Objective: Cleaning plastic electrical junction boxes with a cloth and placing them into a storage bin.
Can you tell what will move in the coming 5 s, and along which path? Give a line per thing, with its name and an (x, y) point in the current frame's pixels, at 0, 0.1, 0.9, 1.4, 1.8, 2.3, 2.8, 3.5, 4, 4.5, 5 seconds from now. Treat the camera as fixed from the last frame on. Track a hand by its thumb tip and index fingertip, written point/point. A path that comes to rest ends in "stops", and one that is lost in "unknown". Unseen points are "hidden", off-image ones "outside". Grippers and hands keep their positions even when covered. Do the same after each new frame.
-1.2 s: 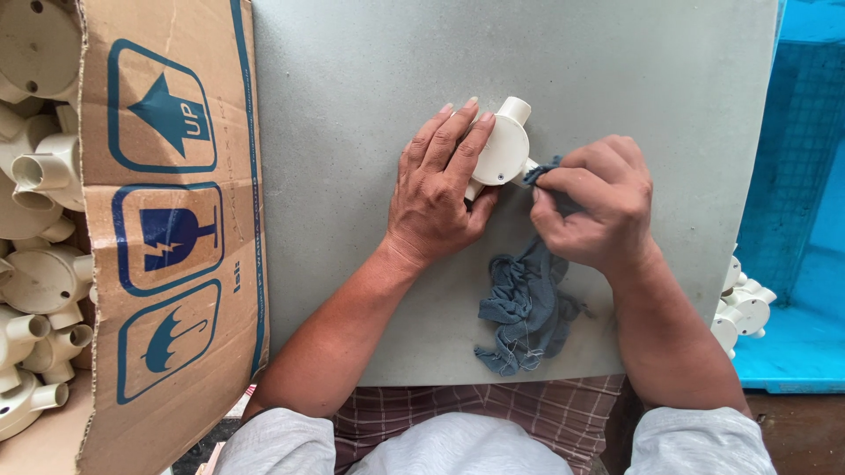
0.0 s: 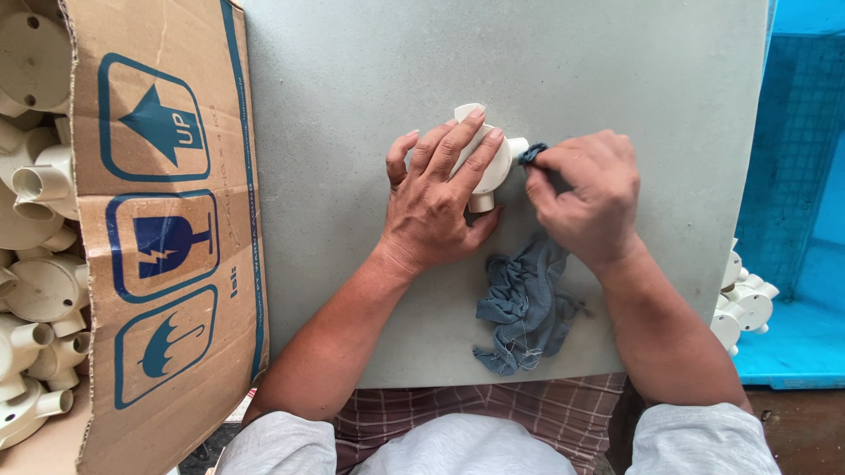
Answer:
left hand: (494, 208)/(498, 135) (491, 208)/(499, 136) (480, 205)/(500, 136) (505, 202)/(500, 152) (501, 193)/(502, 163) (499, 202)/(501, 173) (484, 212)/(507, 169) (503, 210)/(499, 180) (504, 197)/(490, 183) (497, 200)/(496, 183) (504, 199)/(519, 151)
right hand: (529, 160)/(534, 165) (519, 166)/(528, 165) (510, 181)/(514, 186) (510, 178)/(513, 175) (506, 196)/(504, 194) (513, 179)/(503, 180) (549, 168)/(541, 173) (526, 173)/(529, 173) (514, 189)/(518, 191) (518, 178)/(519, 180) (505, 181)/(514, 179)

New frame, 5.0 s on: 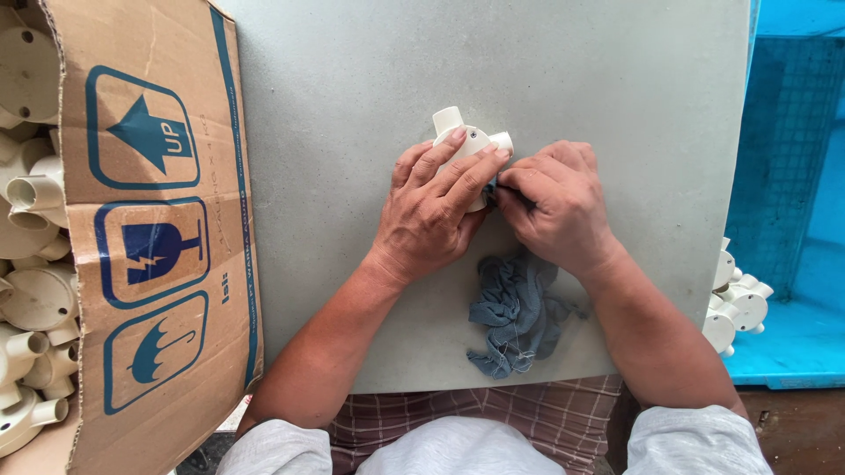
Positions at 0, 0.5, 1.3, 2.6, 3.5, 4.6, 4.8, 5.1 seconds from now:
white round plastic junction box: (465, 158) (462, 158) (462, 154) (505, 148) (481, 152) (476, 157) stops
left hand: (493, 202)/(505, 155) (480, 204)/(498, 156) (487, 197)/(485, 173) (473, 177)/(474, 149) (467, 194)/(455, 159) (478, 208)/(481, 145) (481, 207)/(482, 148) (477, 216)/(485, 156)
right hand: (493, 184)/(502, 182) (509, 165)/(507, 168) (496, 184)/(495, 174) (512, 178)/(501, 172) (485, 205)/(483, 190) (504, 187)/(492, 177) (503, 184)/(494, 183) (499, 197)/(492, 197)

